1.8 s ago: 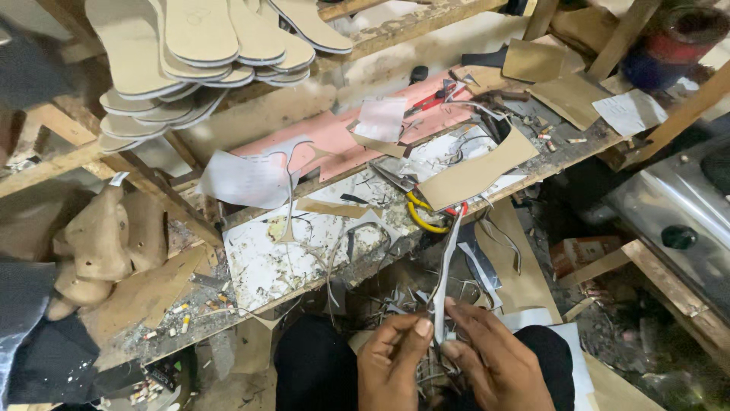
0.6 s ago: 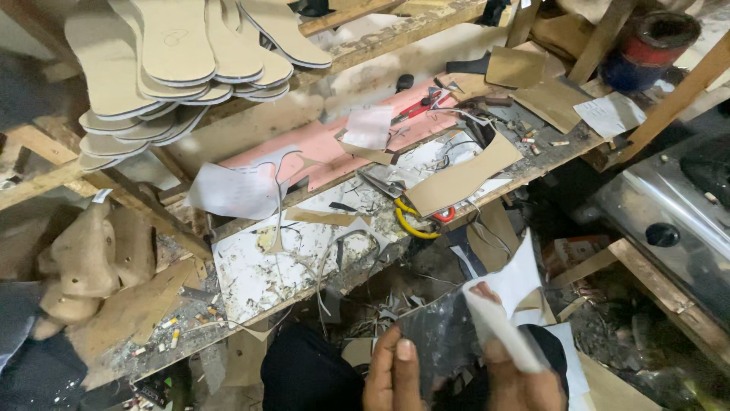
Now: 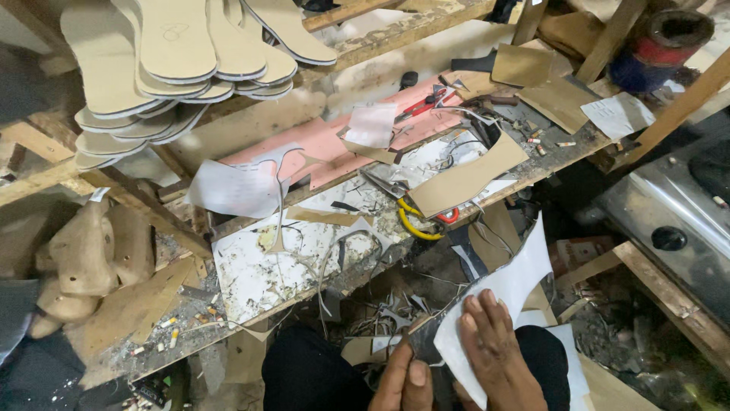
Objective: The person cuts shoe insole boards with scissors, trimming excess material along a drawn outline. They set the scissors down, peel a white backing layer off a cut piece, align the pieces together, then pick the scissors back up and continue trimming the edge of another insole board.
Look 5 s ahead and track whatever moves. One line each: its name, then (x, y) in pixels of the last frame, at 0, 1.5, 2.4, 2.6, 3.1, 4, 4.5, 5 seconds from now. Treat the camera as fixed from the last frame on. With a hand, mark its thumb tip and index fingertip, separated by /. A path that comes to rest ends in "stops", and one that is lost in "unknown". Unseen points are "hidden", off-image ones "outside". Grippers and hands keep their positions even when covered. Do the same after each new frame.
tan insole board with dark grey back: (424, 340) (440, 318) (440, 279) (455, 266) (413, 245) (361, 271) (360, 276) (374, 275)
white insole-shaped backing layer: (493, 299) (436, 256) hidden hidden hidden hidden (355, 269) (373, 267)
left hand: (418, 359)/(419, 328) (409, 301)/(412, 277) (431, 325)/(430, 319) (427, 334)/(425, 316) (405, 319)/(408, 309) (425, 331)/(413, 304) (396, 309)/(392, 283) (428, 321)/(426, 301)
right hand: (463, 366)/(470, 322) (461, 310)/(451, 302) (454, 293)/(444, 276) (460, 278)/(455, 272) (447, 336)/(436, 315) (474, 348)/(464, 310) (478, 342)/(473, 320) (469, 336)/(481, 304)

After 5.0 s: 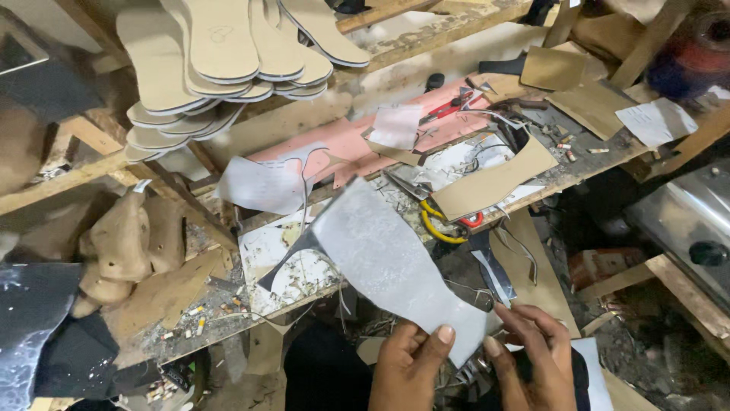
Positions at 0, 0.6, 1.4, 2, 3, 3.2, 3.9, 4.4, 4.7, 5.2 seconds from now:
tan insole board with dark grey back: (394, 276) (482, 261) (472, 329) (431, 296) (448, 294) (439, 297) (439, 334) (432, 318) (431, 319) (421, 320)
white insole-shaped backing layer: (394, 268) (488, 253) (517, 313) outside (463, 348) (460, 345) (442, 345) (424, 326) (424, 326) (421, 320)
left hand: (448, 325)/(446, 305) (440, 328)/(436, 326) (445, 327)/(444, 333) (371, 260)/(361, 236) (407, 302)/(436, 281) (409, 310)/(440, 286) (406, 274)/(416, 257) (378, 252)/(388, 236) (379, 246)/(389, 236) (394, 255)/(413, 237)
right hand: (489, 343)/(502, 312) (467, 344)/(491, 307) (537, 345)/(546, 347) outside (469, 315)/(474, 306) (461, 315)/(470, 305) (429, 292)/(452, 273) (432, 315)/(439, 289) (432, 311)/(436, 316) (432, 315)/(442, 301)

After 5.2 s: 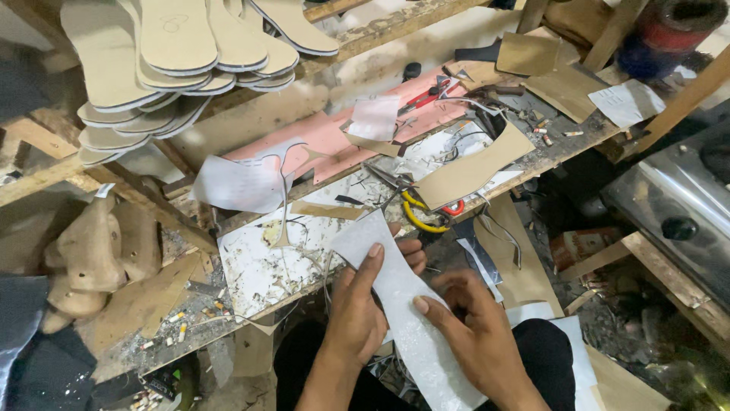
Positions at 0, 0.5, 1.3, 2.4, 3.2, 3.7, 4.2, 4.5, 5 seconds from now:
tan insole board with dark grey back: (408, 311) (407, 312) (393, 294) (419, 242) (370, 260) (378, 265) (394, 270) (405, 272) (399, 277)
white insole-shaped backing layer: (408, 311) (407, 312) (393, 294) (419, 242) hidden hidden hidden hidden hidden
left hand: (377, 247)/(396, 228) (380, 240)/(397, 228) (362, 220)/(380, 211) (414, 291)/(417, 272) (387, 287)/(387, 266) (389, 290)/(397, 275) (336, 245)/(331, 220) (328, 224)/(326, 207) (350, 204)/(353, 187)
right hand: (418, 305)/(429, 290) (421, 315)/(443, 290) (434, 361)/(440, 313) (445, 326)/(444, 296) (461, 316)/(456, 312) (464, 319)/(461, 309) (480, 316)/(471, 305) (481, 325)/(482, 307) (451, 333)/(446, 316)

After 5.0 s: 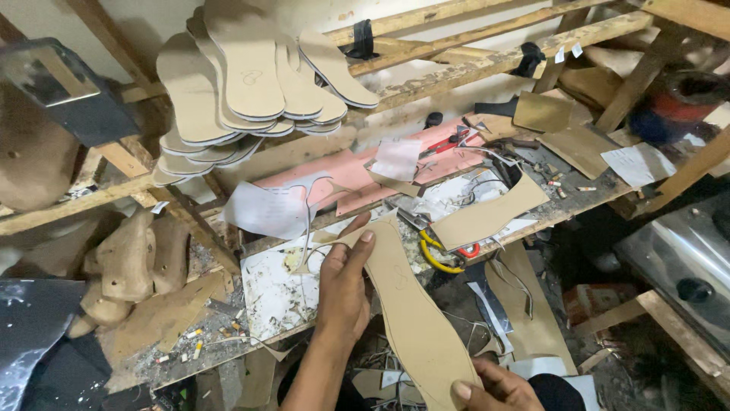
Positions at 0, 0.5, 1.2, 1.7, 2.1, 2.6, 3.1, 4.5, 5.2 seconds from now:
tan insole board with dark grey back: (411, 314) (421, 279) (456, 282) (447, 311) (458, 349) (455, 277) (468, 362) (432, 311) (417, 307)
white insole-shaped backing layer: hidden hidden (457, 279) (447, 311) (458, 349) (447, 368) (465, 369) hidden hidden
left hand: (371, 238)/(374, 221) (407, 277)/(418, 267) (438, 316)/(441, 302) (421, 279)/(424, 266) (444, 304)/(452, 292) (430, 289)/(481, 312) (473, 340)/(482, 351) (419, 255)/(428, 245) (411, 242)/(416, 240)
right hand: (459, 378)/(455, 360) (455, 338)/(452, 334) (490, 319)/(486, 287) (478, 326)/(469, 314) (471, 284)/(461, 250) (479, 306)/(475, 293) (477, 298)/(473, 270) (460, 363)/(447, 351) (458, 374)/(458, 350)

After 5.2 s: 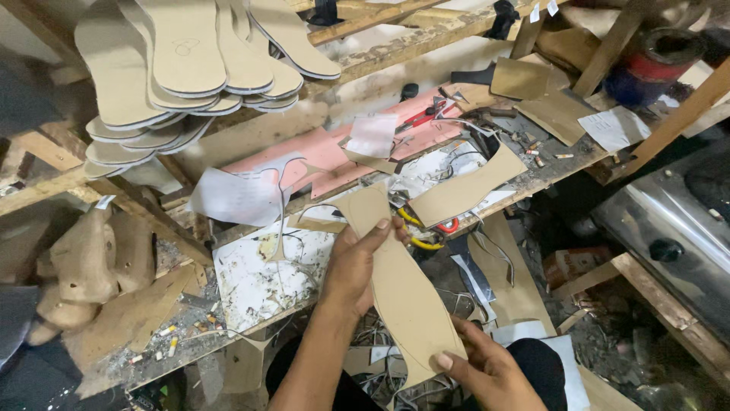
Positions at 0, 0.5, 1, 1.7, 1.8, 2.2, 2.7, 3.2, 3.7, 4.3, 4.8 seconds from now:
tan insole board with dark grey back: (399, 285) (394, 262) (386, 295) (344, 293) (344, 298) (383, 294) (354, 285) (388, 289) (417, 306) (403, 301) (351, 268)
white insole-shaped backing layer: hidden hidden hidden (338, 296) (338, 302) hidden hidden hidden hidden hidden (348, 268)
left hand: (389, 221)/(395, 219) (396, 283)/(406, 275) (323, 254)/(329, 246) (375, 299)/(358, 264) (376, 303)/(358, 268) (378, 311)/(401, 300) (392, 317)/(392, 291) (372, 284)/(374, 268) (350, 262)/(350, 243) (351, 257)/(348, 248) (365, 294)/(359, 277)
right hand: (442, 348)/(442, 324) (435, 331)/(434, 318) (463, 336)/(465, 329) (446, 341)/(447, 325) (439, 335)/(446, 323) (444, 348)/(446, 331) (451, 338)/(452, 327) (472, 332)/(469, 325) (473, 332)/(472, 324) (442, 331)/(443, 321) (425, 355)/(429, 317)

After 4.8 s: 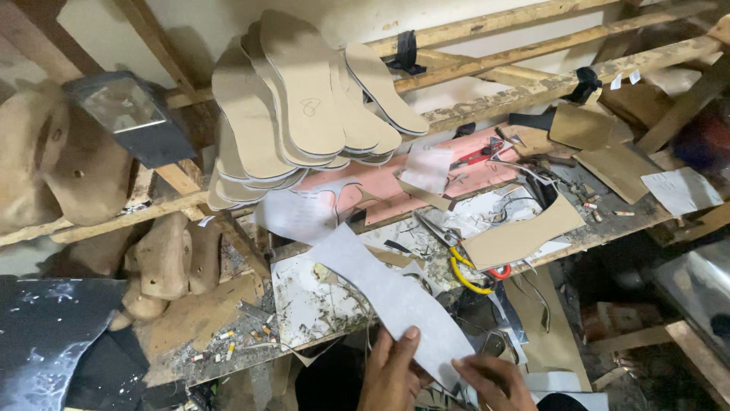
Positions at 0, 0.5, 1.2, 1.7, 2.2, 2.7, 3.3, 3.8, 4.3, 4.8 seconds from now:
tan insole board with dark grey back: (394, 297) (438, 289) (468, 340) (472, 380) (468, 383) (462, 359) (454, 367) (452, 360) (451, 337) (484, 306)
white insole-shaped backing layer: (391, 297) (429, 288) (399, 315) (471, 341) (467, 342) (461, 345) (467, 307) hidden hidden hidden
left hand: (410, 328)/(401, 307) (459, 371)/(431, 338) (364, 315)/(376, 313) (445, 329)/(447, 340) (443, 332)/(448, 344) (467, 361)/(444, 329) (473, 357)/(474, 343) (473, 355)/(472, 356) (460, 360)/(457, 357) (442, 361)/(437, 349)
right hand: (459, 396)/(467, 357) (494, 355)/(495, 345) (501, 365)/(511, 340) (499, 373)/(494, 346) (493, 370)/(489, 355) (485, 364)/(485, 321) (490, 337)/(487, 310) (478, 288)/(476, 276) (482, 280)/(480, 262) (505, 268)/(504, 272)

